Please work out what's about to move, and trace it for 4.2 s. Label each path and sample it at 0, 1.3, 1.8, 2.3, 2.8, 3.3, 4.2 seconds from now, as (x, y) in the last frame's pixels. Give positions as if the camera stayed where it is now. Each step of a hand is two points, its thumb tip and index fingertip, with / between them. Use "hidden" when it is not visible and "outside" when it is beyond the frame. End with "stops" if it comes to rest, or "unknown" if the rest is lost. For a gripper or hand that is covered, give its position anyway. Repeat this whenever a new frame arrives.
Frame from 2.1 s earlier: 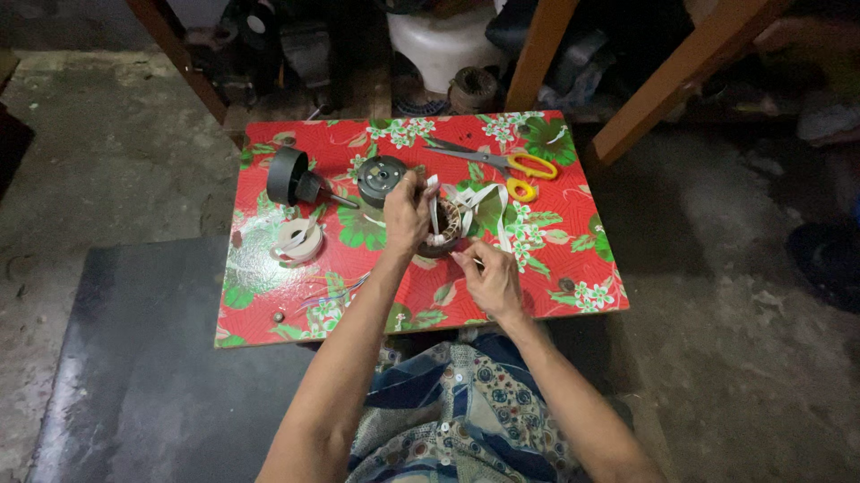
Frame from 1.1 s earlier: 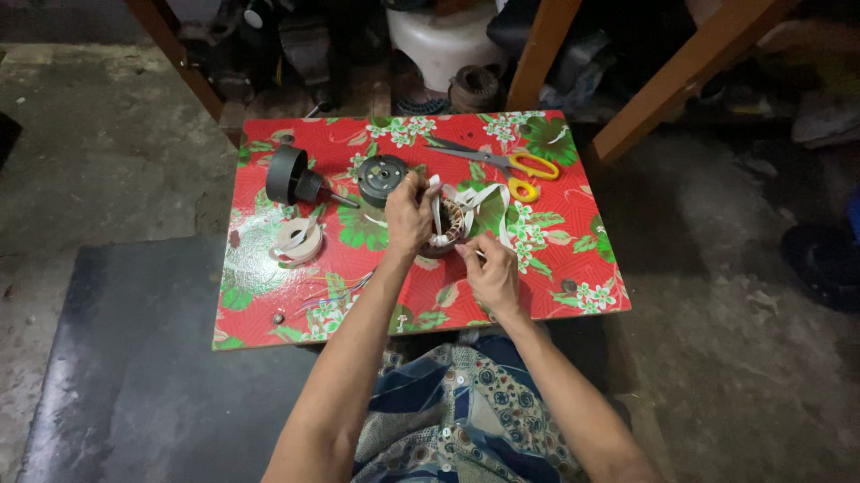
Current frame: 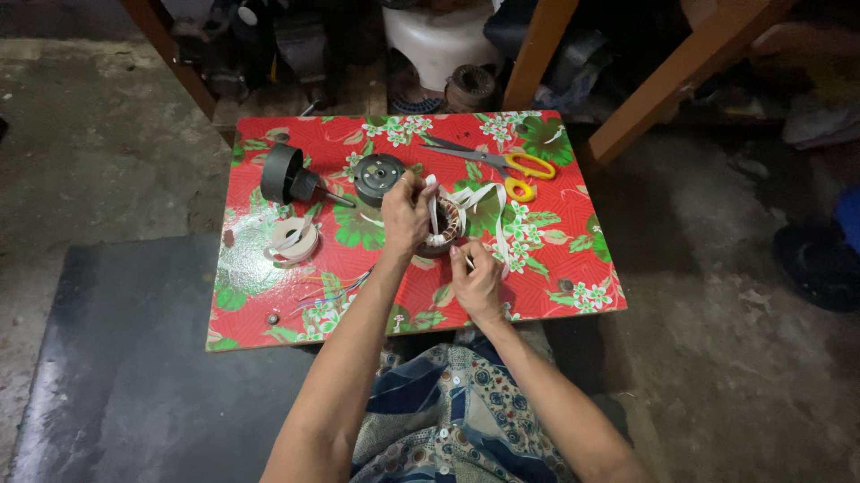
motor stator with copper windings: (439, 225) (440, 226) (439, 226) (440, 226) (441, 224) (439, 220) (429, 212)
right hand: (453, 247)/(460, 258) (448, 253)/(457, 252) (452, 252)/(458, 262) (452, 250)/(458, 259) (450, 252)/(459, 260) (457, 252)/(466, 260) (451, 228)/(456, 236)

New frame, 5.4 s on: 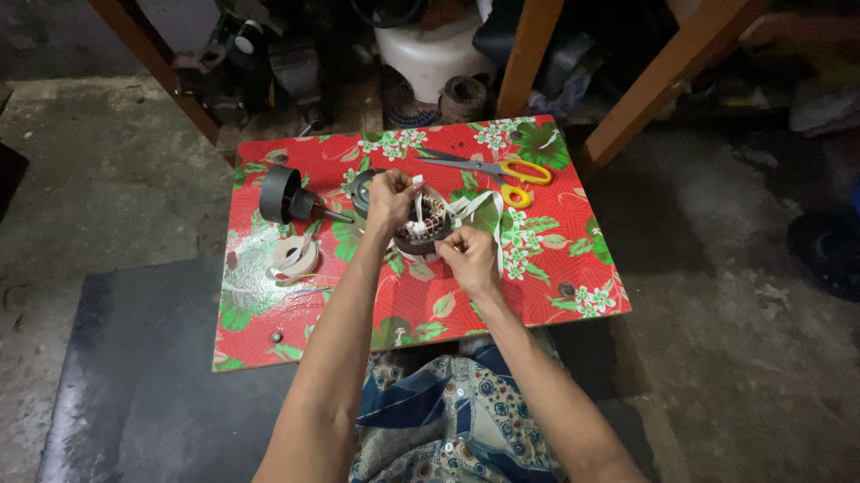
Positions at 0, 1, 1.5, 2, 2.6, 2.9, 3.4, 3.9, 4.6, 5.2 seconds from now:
motor stator with copper windings: (422, 225) (431, 235) (428, 239) (429, 240) (423, 239) (421, 247) (421, 238) (422, 241) stops
long white binding ribbon: (466, 209) (467, 207) (465, 210) (466, 210) (460, 206) (456, 209) (455, 247) (465, 272) (466, 269) (463, 265)
left hand: (421, 185)/(416, 188) (429, 192)/(416, 197) (429, 196)/(422, 200) (425, 198)/(418, 206) (418, 222)/(413, 224) (417, 224)/(413, 228) (423, 234)/(418, 236) (436, 264)/(433, 260) (452, 274)/(447, 265) (452, 309)/(458, 304)
right hand: (438, 243)/(444, 251) (436, 256)/(447, 259) (439, 268)/(443, 258) (446, 265)/(446, 259) (436, 257)/(451, 222) (438, 239)/(428, 229) (460, 191)/(451, 185) (437, 247)/(426, 241) (426, 231)/(417, 227) (420, 222)/(412, 214)

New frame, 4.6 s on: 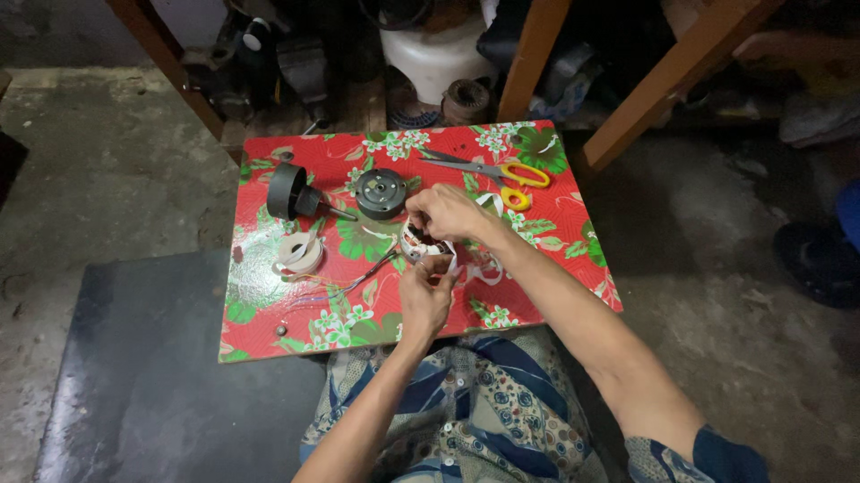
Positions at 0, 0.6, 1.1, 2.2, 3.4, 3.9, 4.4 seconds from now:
long white binding ribbon: (469, 266) (466, 262) (456, 207) (461, 267) (460, 256) (458, 259) (439, 228)
left hand: (456, 270)/(451, 262) (455, 304)/(461, 300) (460, 304)/(472, 294) (442, 276)/(442, 281) (447, 288)/(448, 284) (447, 297)/(445, 287) (457, 299)/(450, 293)
right hand: (431, 228)/(422, 224) (426, 219)/(418, 212) (501, 90)/(505, 87) (439, 229)/(428, 225) (450, 208)/(449, 197) (440, 240)/(432, 235) (450, 161)/(443, 160)

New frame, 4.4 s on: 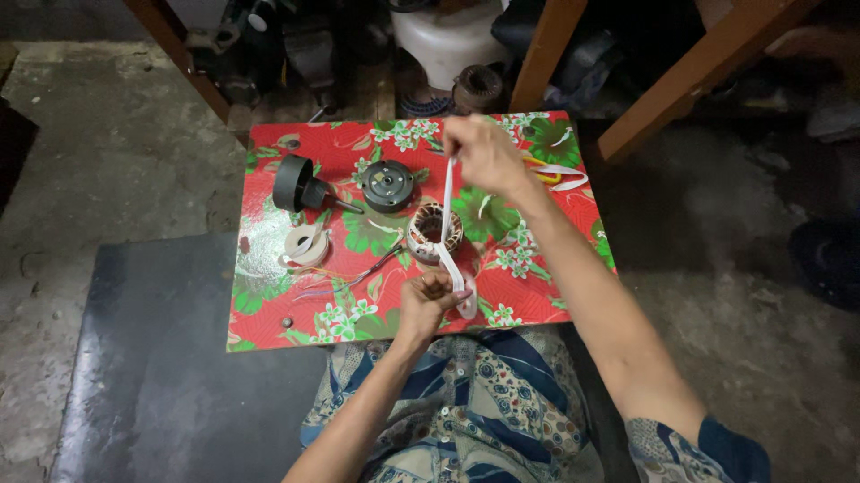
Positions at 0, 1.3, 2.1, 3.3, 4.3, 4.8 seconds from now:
long white binding ribbon: (447, 221) (446, 245) (447, 195) (446, 155) (443, 196) (441, 202)
left hand: (464, 293)/(457, 287) (451, 292)/(456, 282) (444, 270)/(442, 256) (437, 191)/(433, 184) (427, 150)/(426, 152) (422, 152)/(415, 158)
right hand: (460, 151)/(453, 150) (444, 205)/(438, 201) (469, 128)/(460, 126) (452, 143)/(451, 128) (427, 229)/(445, 217) (442, 226)/(440, 216)

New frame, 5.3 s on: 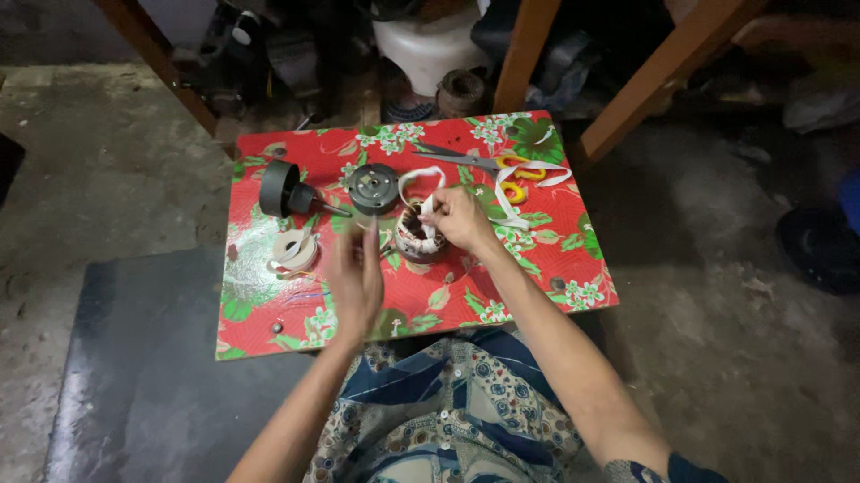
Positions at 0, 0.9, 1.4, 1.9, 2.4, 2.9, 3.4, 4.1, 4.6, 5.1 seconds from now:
long white binding ribbon: (438, 188) (433, 201) (436, 203) (437, 200) (439, 199) (428, 207) (422, 197) (434, 197) (474, 215) (482, 215)
left hand: (373, 235)/(371, 245) (440, 260)/(433, 237) (436, 257)/(428, 242) (438, 254)/(426, 245) (437, 254)/(425, 246) (432, 256)/(417, 245) (428, 224)/(417, 222) (431, 220)/(425, 218) (424, 199)/(422, 202) (427, 191)/(419, 194)
right hand: (426, 221)/(430, 216) (425, 203)/(437, 205) (427, 198)/(441, 208) (433, 197)/(440, 205) (434, 196)/(443, 205) (422, 210)/(428, 213) (416, 203)/(420, 205) (454, 183)/(452, 188) (469, 233)/(468, 238) (358, 445)/(357, 441)

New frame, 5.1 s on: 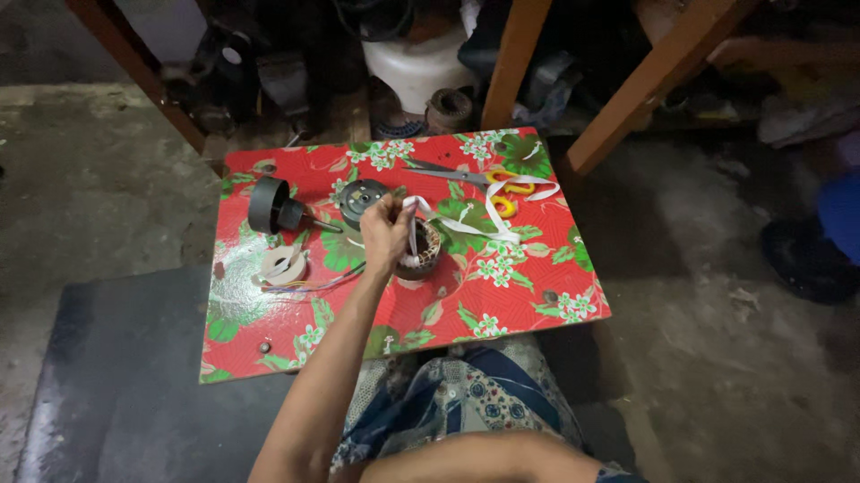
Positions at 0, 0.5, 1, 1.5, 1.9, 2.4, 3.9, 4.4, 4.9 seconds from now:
right hand: (347, 466)/(346, 462) (354, 446)/(357, 439) (529, 197)/(533, 185) (533, 207)/(532, 206) (447, 279)/(452, 280) (441, 282)/(449, 287) (425, 288)/(433, 291) (428, 279)/(433, 284) (423, 279)/(431, 286)

